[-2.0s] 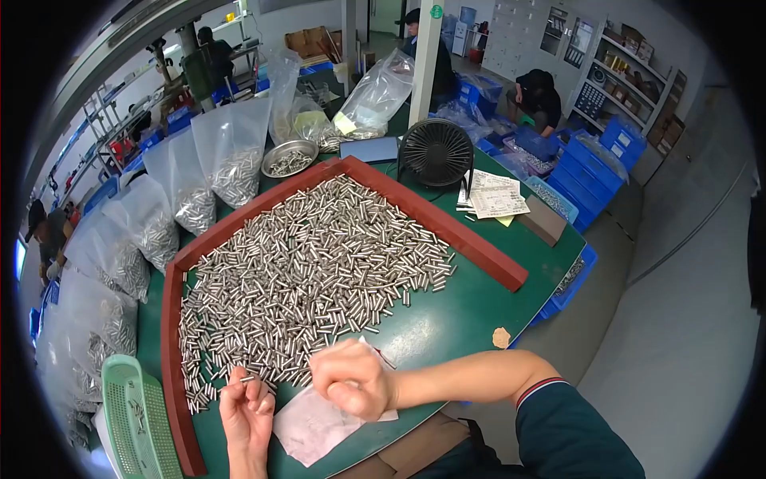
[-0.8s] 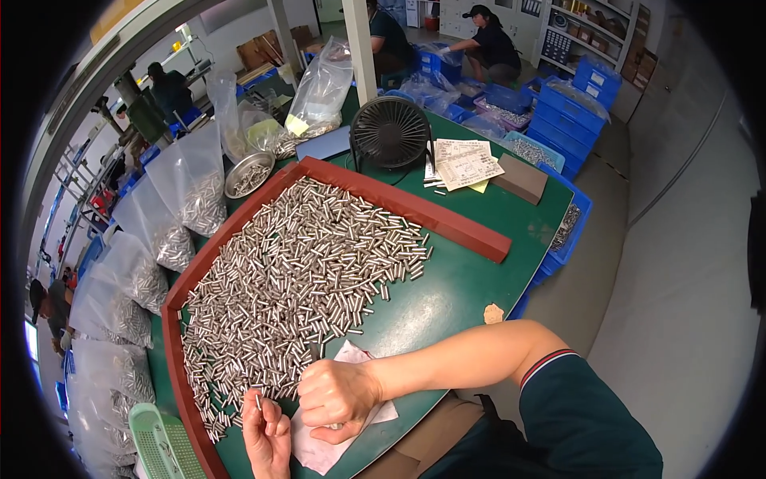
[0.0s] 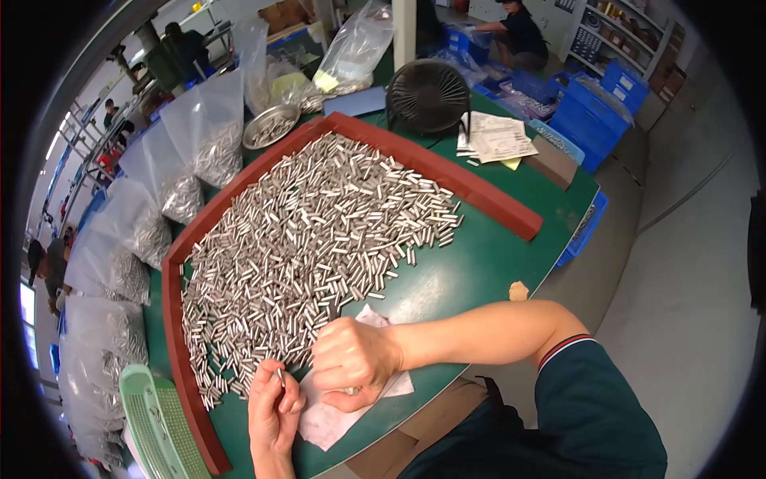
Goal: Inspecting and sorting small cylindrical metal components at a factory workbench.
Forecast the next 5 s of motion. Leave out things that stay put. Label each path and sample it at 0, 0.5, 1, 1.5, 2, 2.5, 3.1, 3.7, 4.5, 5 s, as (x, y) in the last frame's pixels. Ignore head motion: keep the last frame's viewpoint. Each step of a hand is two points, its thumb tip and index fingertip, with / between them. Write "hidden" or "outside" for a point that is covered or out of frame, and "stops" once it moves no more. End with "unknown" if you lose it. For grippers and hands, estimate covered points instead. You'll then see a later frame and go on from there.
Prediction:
metal deburring tool: (343, 356) (346, 347) (344, 323) (341, 354) (337, 356) (337, 361) (334, 366) (337, 358) stops
small steel pin: (280, 375) (286, 373) (312, 378) (336, 383) (335, 381) (337, 382) (331, 380) hidden hidden hidden
left hand: (272, 377)/(275, 366) (275, 371)/(279, 364) (339, 389)/(335, 378) (336, 391)/(324, 393) (332, 390)/(326, 396) (333, 390)/(327, 396) (325, 388)/(322, 392) (278, 369)/(273, 381) (283, 372)/(271, 378) (324, 387)/(319, 386)
right hand: (325, 395)/(345, 378) (329, 386)/(337, 374) (330, 296)/(332, 335) (320, 318)/(349, 353) (316, 324)/(345, 353) (316, 336)/(347, 361) (319, 340)/(349, 363) (317, 327)/(344, 353) unknown

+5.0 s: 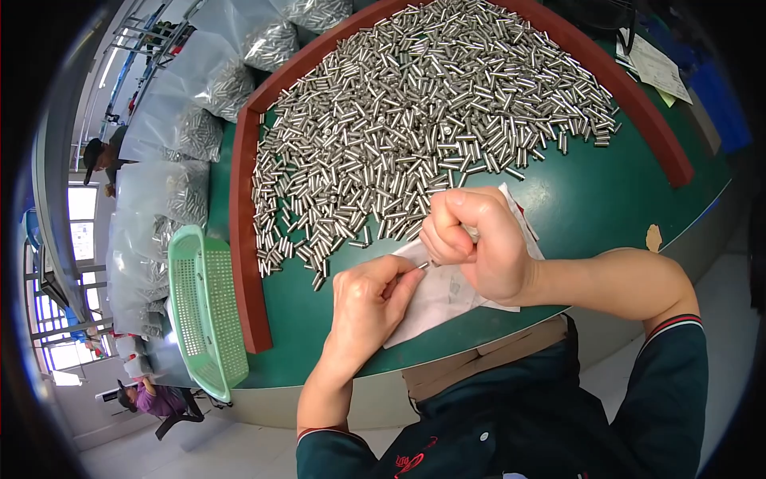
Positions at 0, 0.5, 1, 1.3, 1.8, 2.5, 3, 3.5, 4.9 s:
metal deburring tool: (457, 243) (454, 243) (436, 252) (445, 252) (444, 245) (461, 241) (464, 240) (460, 239) (451, 247)
small steel pin: (423, 266) (424, 267) (420, 263) (319, 246) hidden hidden hidden hidden hidden
small steel pin: hidden hidden hidden hidden hidden (412, 255) (431, 268) (428, 268) (371, 242)
handful of steel pins: hidden hidden hidden hidden (344, 259) (373, 270) (396, 290) (395, 292) hidden
left hand: (412, 275)/(406, 273) (416, 277)/(408, 279) (417, 271)/(406, 277) (304, 251)/(310, 253) (363, 253)/(352, 245) (399, 259)/(403, 253) (425, 275)/(417, 271) (419, 276)/(411, 278) (358, 246)/(371, 236)
right hand: (443, 201)/(469, 247) (441, 201)/(466, 245) (423, 222)/(453, 261) (433, 207)/(464, 247) (431, 205)/(462, 245) (451, 197)/(476, 242) (452, 191)/(476, 240) (449, 194)/(472, 242) (437, 207)/(466, 250)

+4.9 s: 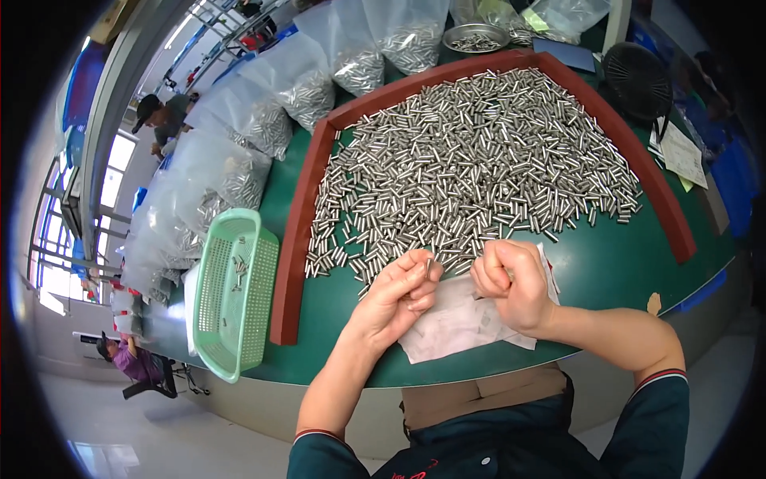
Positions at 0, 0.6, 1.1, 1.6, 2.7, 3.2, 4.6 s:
metal deburring tool: (496, 280) (492, 277) (501, 276) (502, 268) (504, 269) (506, 263) hidden
handful of steel pins: hidden (386, 271) (434, 308) (436, 306) hidden hidden (443, 264)
left hand: (417, 266)/(429, 261) (410, 261)/(404, 270) (451, 301)/(447, 300) (453, 299)/(449, 299) (472, 292)/(463, 290) (479, 288)/(466, 284) (463, 270)/(469, 263)
right hand: (491, 247)/(505, 285) (496, 243)/(508, 279) (500, 240)/(510, 278) (506, 229)/(513, 271) (521, 218)/(532, 258) (520, 215)/(531, 255) unknown

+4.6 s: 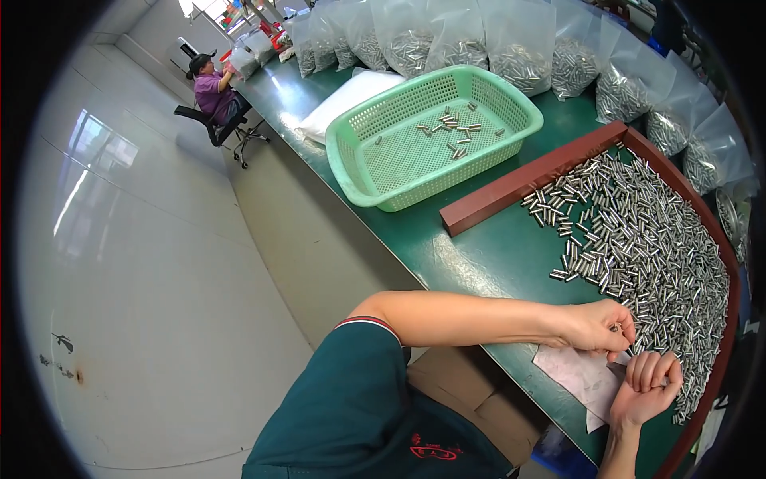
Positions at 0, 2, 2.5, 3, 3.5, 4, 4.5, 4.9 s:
handful of steel pins: (615, 328) (576, 351) (577, 354) hidden hidden hidden hidden hidden
left hand: (624, 349)/(624, 346) (582, 360)/(584, 354) (582, 361)/(584, 355) (584, 359)/(585, 354) (610, 266)/(608, 284) (585, 358)/(585, 355) stops

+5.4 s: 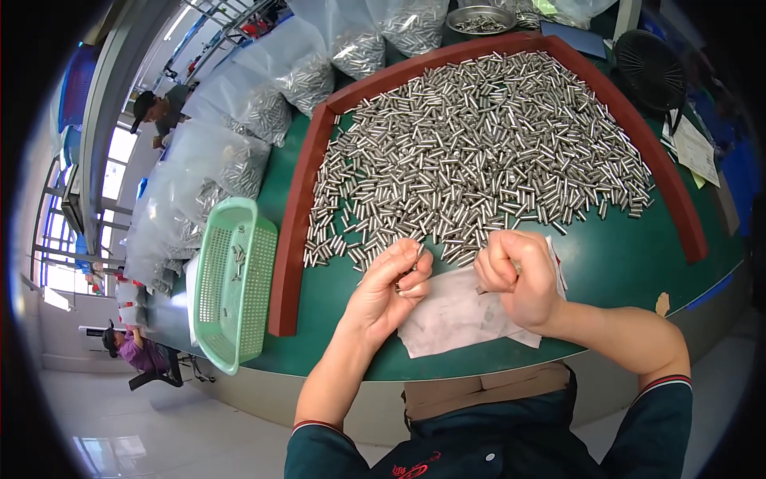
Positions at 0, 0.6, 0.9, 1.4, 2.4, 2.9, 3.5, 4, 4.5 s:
metal deburring tool: (500, 275) (502, 274) (501, 273) (503, 271) (508, 261) (504, 267) (503, 263) (502, 259) (508, 258)
small steel pin: hidden hidden hidden (467, 285) (464, 283) (468, 283) (424, 258) hidden hidden
handful of steel pins: (399, 285) hidden hidden hidden (436, 301) (439, 303) hidden hidden hidden
left hand: (406, 250)/(409, 253) (420, 247)/(415, 241) (447, 269)/(444, 262) (469, 297)/(450, 287) (456, 290)/(449, 288) (460, 290)/(452, 291) (414, 258)/(413, 260) (409, 242)/(400, 242) (451, 290)/(450, 286)
right hand: (498, 236)/(512, 277) (498, 240)/(511, 276) (497, 233)/(511, 274) (496, 236)/(510, 274) (504, 227)/(516, 263) (500, 230)/(511, 269) (500, 227)/(513, 263) (501, 219)/(514, 258) (502, 219)/(515, 258)

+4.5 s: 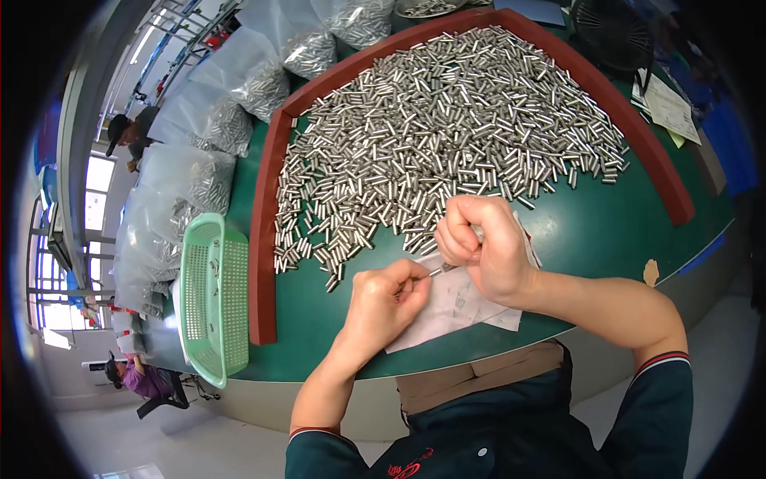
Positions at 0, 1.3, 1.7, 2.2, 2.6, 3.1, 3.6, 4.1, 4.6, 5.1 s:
metal deburring tool: (468, 244) (462, 257) (466, 255) (462, 258) (455, 261) (456, 258) (459, 259) (464, 254) stops
small steel pin: (436, 272) (380, 242) hidden hidden hidden hidden hidden hidden hidden hidden
small steel pin: hidden hidden hidden hidden hidden (325, 295) (328, 283) (429, 284) (431, 277) (432, 277)
left hand: (420, 282)/(418, 279) (368, 249)/(382, 231) (258, 245)/(282, 236) (233, 285)/(225, 277) (339, 289)/(329, 284) (328, 305)/(319, 292) (325, 293)/(320, 288) (425, 291)/(419, 285) (428, 285)/(422, 280) (427, 285)/(419, 280)
right hand: (457, 204)/(476, 244) (457, 221)/(477, 258) (461, 223)/(480, 255) (459, 222)/(477, 258) (454, 221)/(475, 260) (456, 216)/(477, 255) (457, 218)/(478, 257) (457, 214)/(477, 252) (461, 207)/(481, 251) (459, 215)/(478, 256)

